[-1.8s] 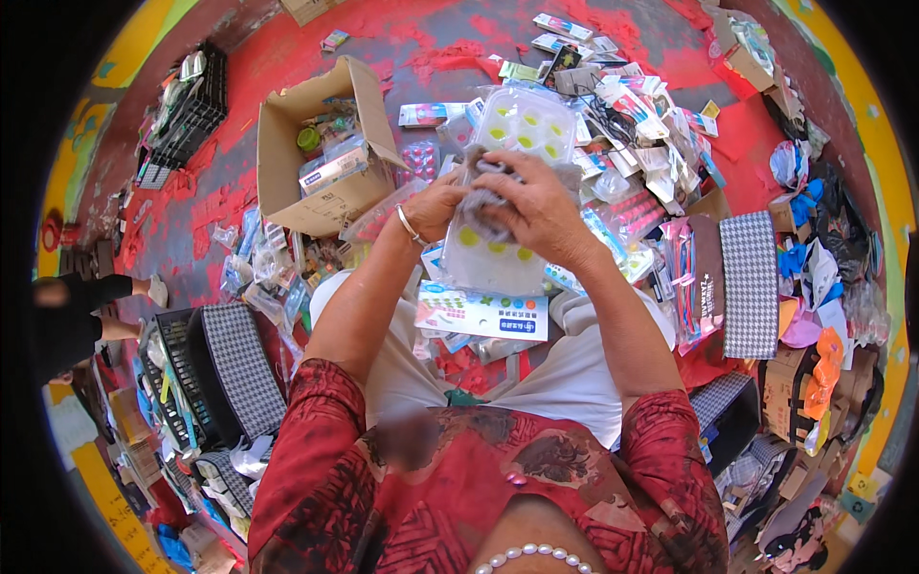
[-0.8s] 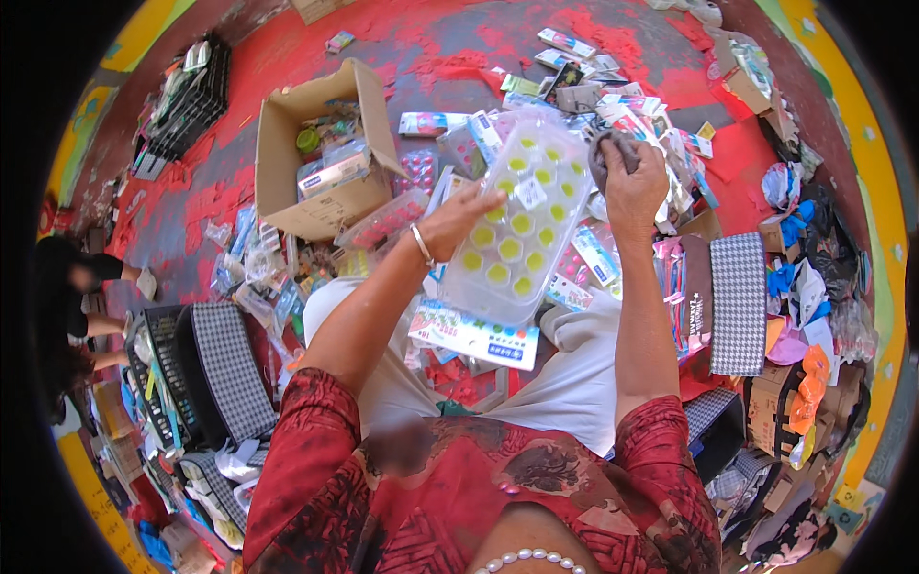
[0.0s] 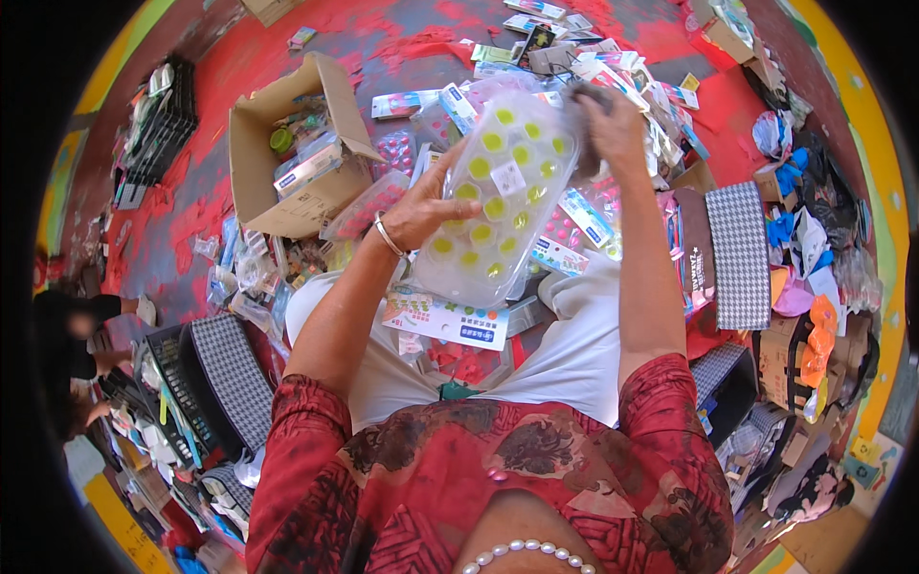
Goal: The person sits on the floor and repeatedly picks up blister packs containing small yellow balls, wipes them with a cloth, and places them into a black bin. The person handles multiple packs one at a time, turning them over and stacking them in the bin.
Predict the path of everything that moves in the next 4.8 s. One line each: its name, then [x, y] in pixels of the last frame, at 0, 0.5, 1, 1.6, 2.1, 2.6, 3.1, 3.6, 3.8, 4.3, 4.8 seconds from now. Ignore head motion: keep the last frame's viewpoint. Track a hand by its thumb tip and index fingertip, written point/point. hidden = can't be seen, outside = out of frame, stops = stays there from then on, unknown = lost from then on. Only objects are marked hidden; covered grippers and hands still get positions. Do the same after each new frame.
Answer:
clear tray pack with yellow balls and header card: [495, 202] [452, 159] [381, 125] [388, 123] [379, 109] [420, 85] [404, 111] [465, 129] [481, 146] [514, 198] [499, 175]
gray cloth: [586, 126] [472, 212] [572, 150] [456, 211] [519, 203] [493, 188] [453, 223] [540, 154] [483, 156] [554, 105] [494, 114]
left hand: [484, 203]/[475, 136] [420, 129]/[420, 114] [340, 123]/[328, 115] [351, 126]/[328, 124] [346, 124]/[335, 118] [380, 107]/[387, 103] [407, 130]/[417, 109] [448, 156]/[466, 139] [461, 181]/[482, 151] [500, 234]/[518, 193] [485, 214]/[502, 167]
right hand: [578, 106]/[583, 100] [469, 222]/[464, 205] [596, 138]/[602, 130] [459, 203]/[467, 185] [508, 149]/[504, 133] [497, 175]/[488, 137] [480, 233]/[453, 196] [463, 175]/[459, 136] [485, 149]/[479, 116] [565, 87]/[569, 75] [493, 134]/[489, 125]

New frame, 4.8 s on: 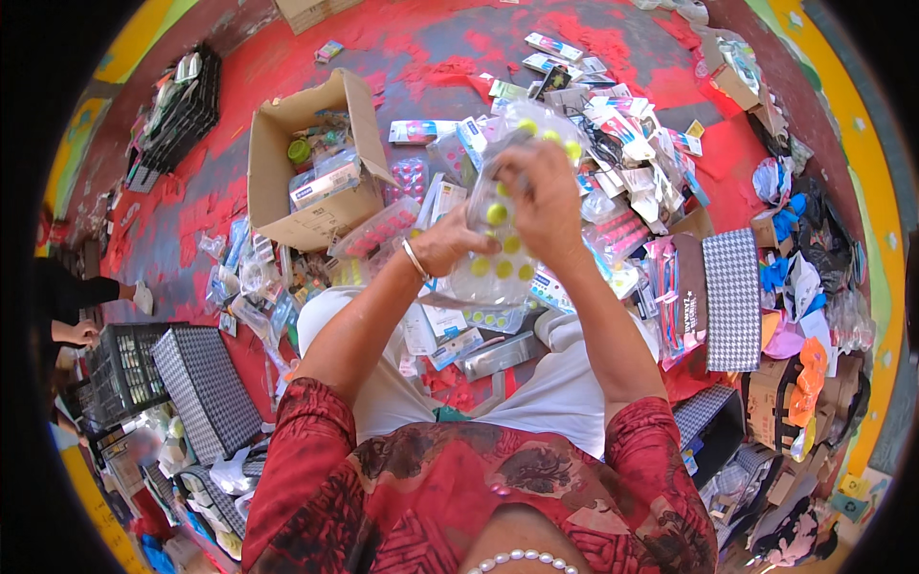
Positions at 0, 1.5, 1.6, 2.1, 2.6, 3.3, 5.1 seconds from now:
clear tray pack with yellow balls and header card: [511, 212] [484, 170] [494, 178] [442, 161] [413, 143] [446, 159] [464, 103]
gray cloth: [514, 155] [573, 169] [545, 169] [538, 189] [580, 186] [536, 225] [654, 209]
left hand: [496, 248]/[514, 204] [435, 156]/[477, 157] [442, 160]/[483, 164] [404, 145]/[444, 138] [399, 152]/[420, 139] [422, 165]/[466, 155] [487, 200]/[494, 149]
right hand: [512, 174]/[509, 165] [581, 163]/[580, 163] [549, 168]/[554, 165] [524, 193]/[531, 180] [581, 158]/[578, 167] [520, 178]/[517, 179] [638, 142]/[635, 143]

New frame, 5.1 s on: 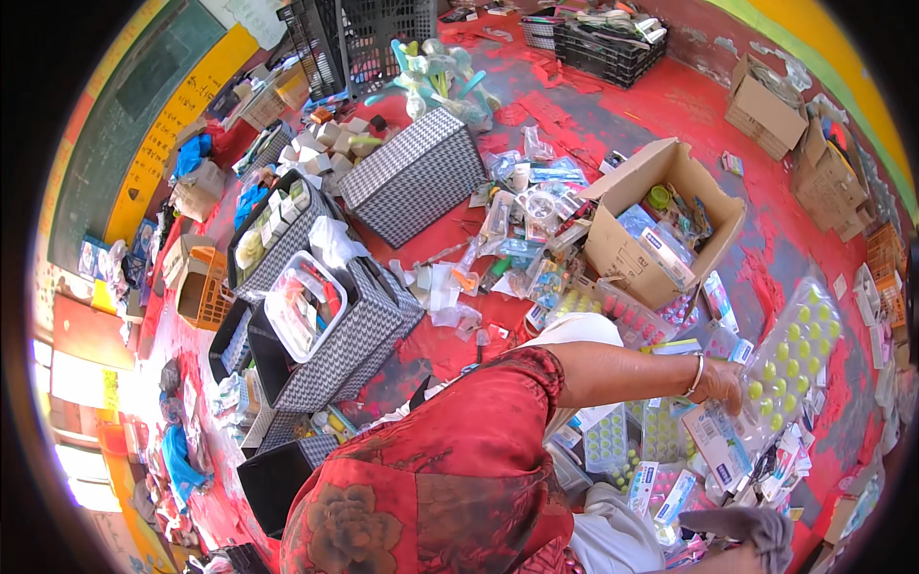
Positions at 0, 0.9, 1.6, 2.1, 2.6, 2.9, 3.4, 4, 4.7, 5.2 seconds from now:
clear tray pack with yellow balls and header card: [787, 366] [780, 408] [768, 434] [758, 426] [730, 410] [711, 439] [706, 449] [795, 360] outside outside
gray cloth: [747, 531] [755, 487] [741, 483] [749, 463] [757, 496] [762, 447] [774, 528] [750, 503] outside outside
left hand: [728, 422]/[759, 403] [722, 441]/[757, 424] [713, 456]/[758, 393] [723, 461]/[754, 411] [698, 413]/[707, 430] [696, 425]/[710, 438] [682, 463]/[724, 438] [777, 485]/[767, 498] outside [716, 564]/[709, 565]
right hand: [790, 492]/[789, 491] [777, 484]/[776, 469] [770, 453]/[760, 453] [784, 461]/[774, 457] [789, 514]/[785, 509] [770, 442]/[779, 440] [796, 472]/[799, 472] [717, 490]/[765, 492] outside outside

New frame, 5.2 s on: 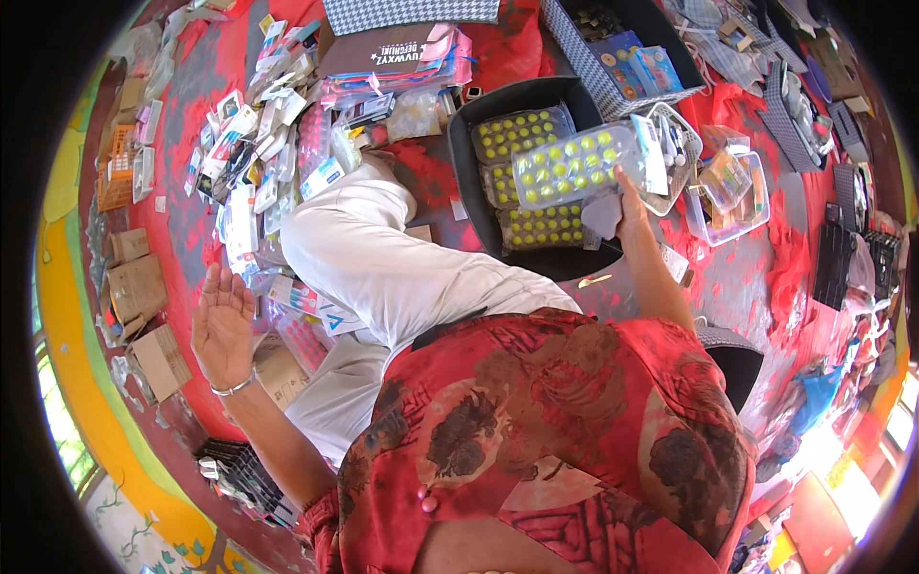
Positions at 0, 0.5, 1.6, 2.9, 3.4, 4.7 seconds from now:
clear tray pack with yellow balls and header card: [577, 165] [525, 140] [485, 146] [485, 146] [485, 146] hidden
gray cloth: [602, 215] [538, 180] [534, 104] [358, 263] [276, 263] [197, 281]
clear tray pack with yellow balls: [368, 269] [368, 269] [368, 269] [389, 264] [278, 298] [218, 347]
left hand: [198, 302]/[213, 264] [226, 307]/[240, 278] [253, 371]/[255, 354] [235, 364]/[239, 343] [247, 347]/[249, 333] [208, 356]/[212, 320]
right hand: [617, 165]/[605, 168] [551, 144]/[553, 160] [522, 44]/[519, 59] [373, 266]/[372, 263] [302, 280]/[301, 268] [168, 271]/[170, 273]

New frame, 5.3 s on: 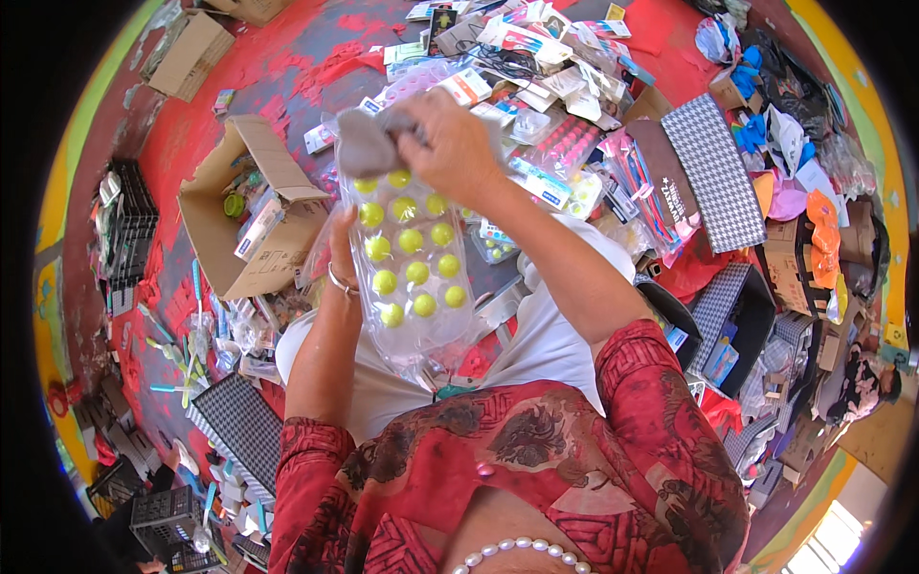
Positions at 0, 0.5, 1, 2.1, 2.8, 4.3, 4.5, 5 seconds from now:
gray cloth: [376, 141] [470, 176] hidden [518, 96] [527, 136] [489, 148] [502, 146] [526, 143]
clear tray pack with yellow balls: [406, 251] [283, 226] [345, 223] [353, 254] [371, 246] [405, 207] [416, 210] [435, 206]
left hand: [349, 207]/[403, 186] [272, 185]/[318, 145] [365, 173]/[363, 147] [404, 205]/[378, 155] [417, 180]/[396, 148] [403, 207]/[387, 169] [386, 210]/[373, 170] [386, 198]/[379, 163]
right hand: [400, 138]/[397, 119] [462, 151]/[473, 142] [435, 145]/[426, 122] [501, 59]/[503, 64] [529, 44]/[535, 48] [463, 124]/[463, 111] [435, 122]/[442, 111] [450, 110]/[458, 109]

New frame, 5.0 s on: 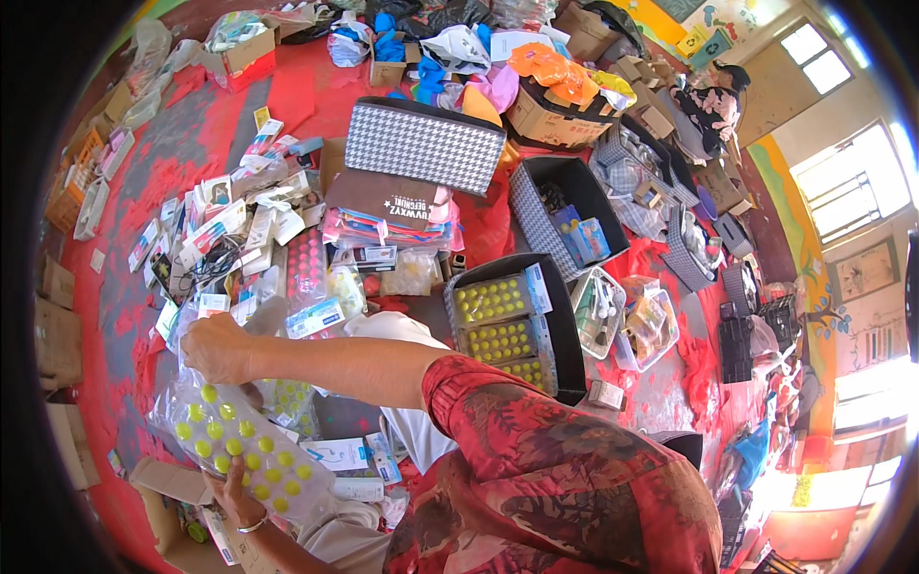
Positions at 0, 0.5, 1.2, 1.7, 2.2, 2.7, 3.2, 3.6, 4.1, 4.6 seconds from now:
gray cloth: [258, 327] [214, 344] [244, 363] [214, 372] [254, 432] [282, 437] [350, 488] [348, 484] [344, 477] [384, 501]
clear tray pack with yellow balls: [244, 448] [248, 450] [246, 468] [271, 465] [232, 459] [216, 468] [213, 509] [227, 516] [244, 519] [295, 557]
left hand: [234, 459]/[212, 438] [238, 464]/[212, 442] [235, 479]/[214, 456] [257, 476]/[234, 446] [211, 469]/[217, 453] [195, 479]/[201, 461] [196, 524]/[195, 501] [229, 553]/[216, 521] [305, 564]/outside [341, 549]/[228, 567]
right hand: [200, 367]/[205, 358] [193, 301]/[199, 302] [190, 318]/[191, 315] [202, 382]/[187, 366] [227, 479]/[215, 468] [238, 433]/[250, 436] [277, 529]/[269, 511] [290, 487]/[271, 484] [269, 470]/[243, 451] [298, 523]/[276, 508]

